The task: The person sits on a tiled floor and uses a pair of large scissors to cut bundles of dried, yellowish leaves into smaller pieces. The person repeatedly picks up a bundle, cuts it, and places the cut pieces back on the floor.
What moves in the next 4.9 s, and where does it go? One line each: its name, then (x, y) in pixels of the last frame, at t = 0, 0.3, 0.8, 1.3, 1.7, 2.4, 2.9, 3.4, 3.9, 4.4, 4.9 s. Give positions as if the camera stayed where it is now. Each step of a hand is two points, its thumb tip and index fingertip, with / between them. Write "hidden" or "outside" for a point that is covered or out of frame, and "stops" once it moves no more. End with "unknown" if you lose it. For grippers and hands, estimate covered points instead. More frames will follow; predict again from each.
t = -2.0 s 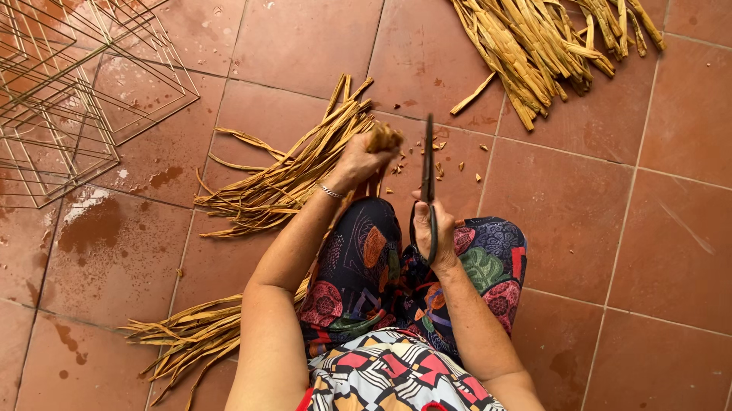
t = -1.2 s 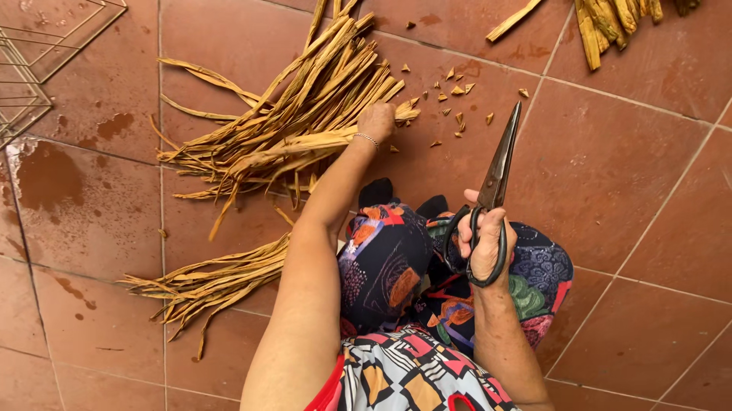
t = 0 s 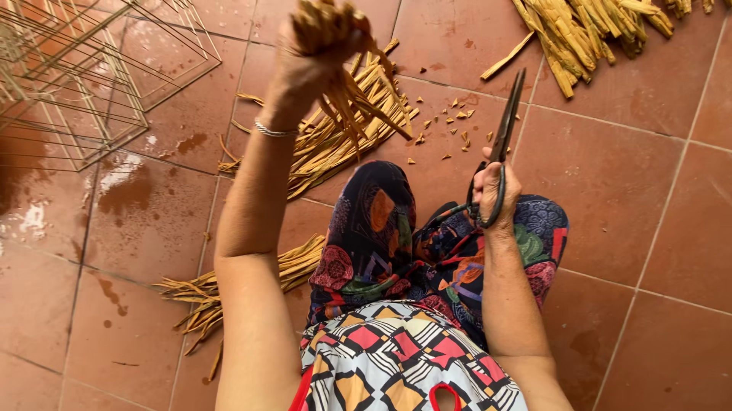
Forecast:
large black scissors: (498, 154) (505, 156) (529, 132) (549, 140) (562, 144) (498, 151) (467, 149) (449, 164) (452, 185) (453, 189) (480, 172)
bunch of dried yellow leaves: (341, 69) (291, 93) (208, 199) (167, 253) (267, 254) (263, 270) hidden hidden hidden hidden hidden
bunch of dried yellow leaves: hidden hidden hidden hidden hidden hidden hidden (394, 129) (426, 145) (434, 150) (374, 147)
left hand: (363, 38)/(344, 42) (298, 44)/(291, 40) unknown
right hand: (494, 165)/(482, 153) (498, 171)/(488, 154) (527, 143)/(513, 134) (558, 138)/(538, 131) (570, 143)/(552, 142) (497, 160)/(489, 153) (454, 168)/(463, 154) (440, 176)/(449, 162) (453, 205)/(448, 176) (443, 202)/(446, 186) (483, 179)/(465, 178)

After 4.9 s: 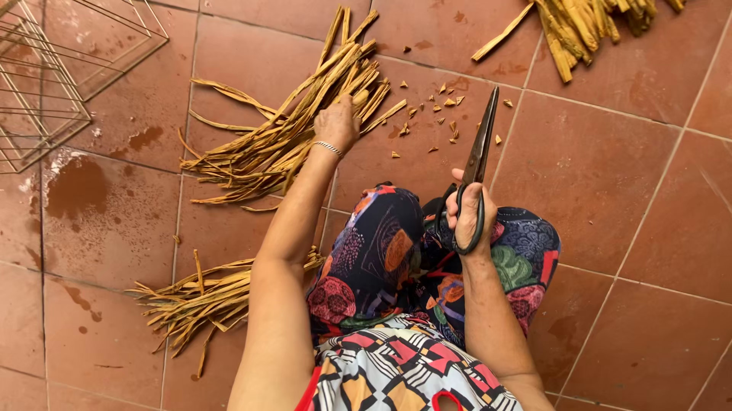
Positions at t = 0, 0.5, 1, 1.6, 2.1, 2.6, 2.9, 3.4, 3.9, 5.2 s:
large black scissors: (474, 174) (466, 165) (454, 173) (456, 174) (438, 189) (439, 200) (440, 200) (457, 189) (467, 174) (438, 198)
bunch of dried yellow leaves: (343, 123) (346, 140) (333, 136) (344, 135) (393, 141) (403, 153) (405, 153) (359, 145) (324, 134) (399, 157)
left hand: (351, 115)/(346, 109) (379, 116)/(378, 112) (366, 112)/(361, 105) (377, 113)/(374, 110) (413, 142)/(416, 133) (424, 157)/(423, 163) (424, 158)/(426, 160) (376, 122)/(381, 118) (344, 113)/(346, 110) (410, 159)/(414, 153)
right hand: (478, 187)/(454, 176) (470, 177)/(451, 168) (455, 185)/(441, 178) (454, 184)/(443, 176) (433, 208)/(434, 177) (433, 222)/(434, 190) (434, 226)/(435, 189) (454, 204)/(437, 189) (474, 187)/(451, 175) (431, 217)/(435, 189)

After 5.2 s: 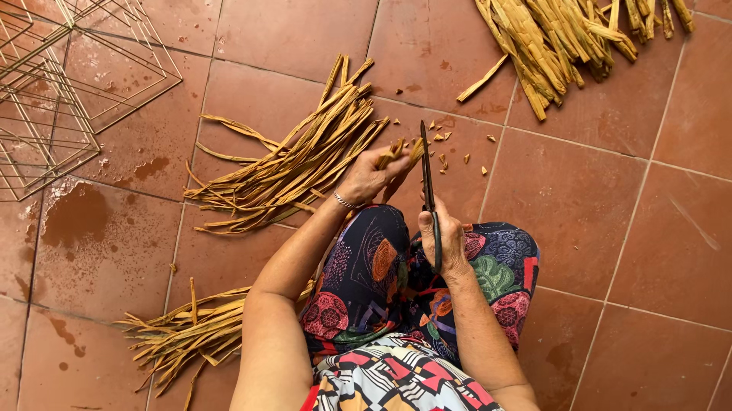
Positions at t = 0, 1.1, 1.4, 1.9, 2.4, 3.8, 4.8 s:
large black scissors: (430, 196) (449, 183) (443, 180) (437, 181) (432, 180) (429, 197) (452, 178)
bunch of dried yellow leaves: (395, 162) (315, 139) (317, 139) (320, 150) (345, 154) (387, 161) (320, 149)
left hand: (404, 163)/(408, 159) (337, 117)/(337, 110) (343, 115)/(342, 105) (344, 131)/(343, 122) (369, 139)/(370, 141) (410, 156)/(411, 160) (338, 125)/(339, 118)
right hand: (424, 211)/(427, 191) (448, 188)/(437, 188) (440, 189)/(434, 184) (436, 190)/(428, 185) (427, 192)/(427, 178) (421, 213)/(421, 201) (452, 186)/(438, 186)

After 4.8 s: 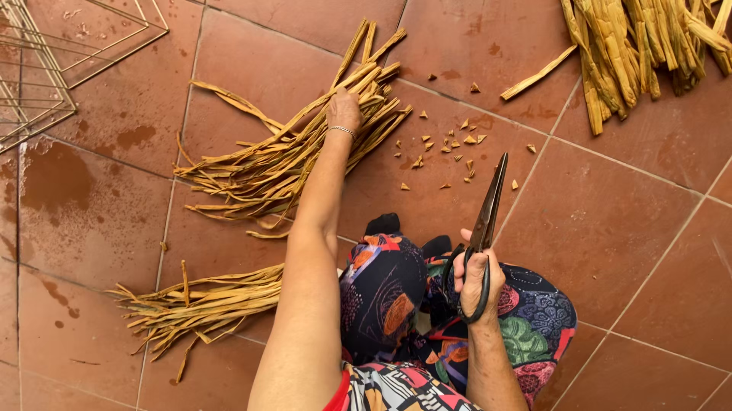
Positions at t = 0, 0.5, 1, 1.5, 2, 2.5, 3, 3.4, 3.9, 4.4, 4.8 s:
large black scissors: (482, 237) (464, 232) (457, 245) (465, 242) (469, 233) (473, 232) (452, 223) (454, 242) (448, 247) (473, 240) (466, 231)
bunch of dried yellow leaves: (329, 137) (357, 160) (397, 219) (369, 196) (289, 150) (317, 136) (386, 194) (400, 217) (414, 216) (344, 190) (326, 143)
left hand: (352, 111)/(355, 103) (393, 137)/(391, 135) (427, 217)/(424, 214) (398, 178)/(397, 183) (320, 130)/(319, 119) (346, 99)/(347, 88) (416, 196)/(415, 184) (427, 204)/(427, 206) (440, 202)/(440, 204) (359, 155)/(360, 157) (337, 86)/(336, 87)
right hand: (482, 256)/(463, 236) (461, 249)/(456, 221) (449, 264)/(449, 231) (455, 260)/(451, 235) (464, 250)/(454, 227) (469, 248)/(458, 227) (444, 243)/(451, 213) (442, 265)/(450, 227) (440, 273)/(450, 231) (467, 254)/(454, 233) (461, 248)/(452, 228)

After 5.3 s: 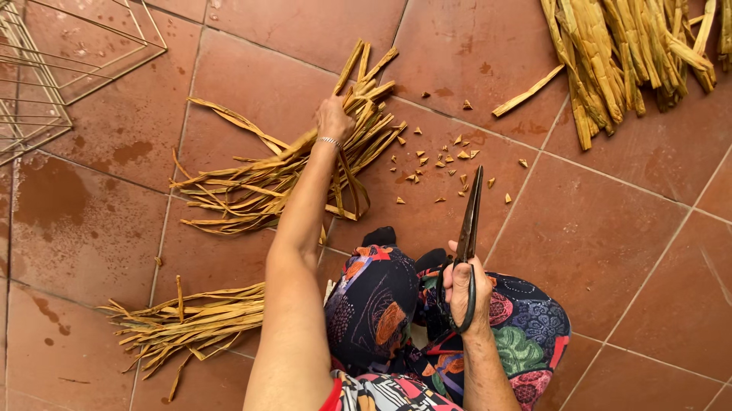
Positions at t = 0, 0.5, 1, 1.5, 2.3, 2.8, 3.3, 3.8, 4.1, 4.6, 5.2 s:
large black scissors: (467, 248) (450, 247) (456, 272) (475, 282) (510, 251) (520, 239) (477, 249) (445, 251) (447, 241) (439, 242) (417, 234)
bunch of dried yellow leaves: (341, 154) (390, 213) (411, 247) (367, 260) (62, 358) (218, 301) (213, 301) hidden hidden hidden hidden
bunch of dried yellow leaves: hidden hidden hidden hidden hidden hidden hidden hidden hidden (323, 176) (367, 169)
loose pile of dried yellow leaves: (286, 169) (286, 169) (286, 169) (286, 169) (286, 169) (286, 169) (286, 169) (286, 169) (283, 193) (269, 215) (272, 223)
left hand: (353, 114)/(351, 111) (420, 200)/(419, 193) (442, 231)/(445, 218) (398, 211)/(403, 203) (14, 393)/(13, 409) (301, 278)/(289, 262) (302, 251)/(282, 237) (324, 138)/(307, 116) (320, 162)/(315, 157) (333, 178)/(329, 169) (374, 160)/(380, 154)
right hand: (462, 265)/(452, 245) (442, 268)/(447, 233) (443, 297)/(455, 256) (464, 297)/(460, 264) (510, 267)/(494, 244) (526, 254)/(499, 242) (483, 264)/(467, 241) (444, 265)/(439, 244) (442, 260)/(438, 239) (431, 263)/(431, 239) (412, 250)/(415, 224)

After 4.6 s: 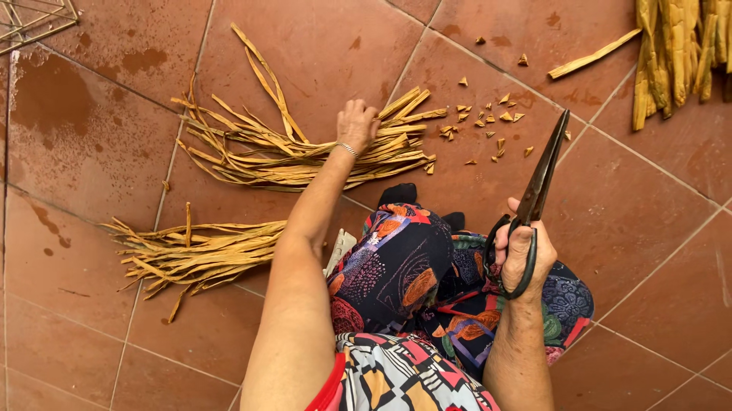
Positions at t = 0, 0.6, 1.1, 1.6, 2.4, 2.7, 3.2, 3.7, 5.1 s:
large black scissors: (530, 209) (488, 197) (497, 228) (507, 231) (540, 205) (537, 202) (480, 198) (494, 222) (497, 266)
bunch of dried yellow leaves: (366, 120) (432, 117) (478, 185) (469, 184) (337, 138) (344, 128) (398, 144) (432, 188) (442, 201)
loose pile of dried yellow leaves: (303, 154) (300, 164) (300, 164) (300, 164) (300, 164) (310, 133) (306, 151) stops
left hand: (376, 124)/(374, 113) (444, 108)/(449, 102) (494, 182)/(500, 177) (485, 176)/(484, 173) (367, 159)/(375, 143) (376, 120)/(370, 106) (412, 155)/(404, 150) (443, 207)/(443, 189) (453, 212)/(453, 234)
right hand: (524, 230)/(512, 205) (486, 213)/(481, 186) (489, 256)/(493, 209) (496, 250)/(488, 221) (554, 222)/(516, 197) (546, 219)/(513, 195) (472, 214)/(475, 188) (485, 244)/(486, 206) (492, 299)/(487, 240)

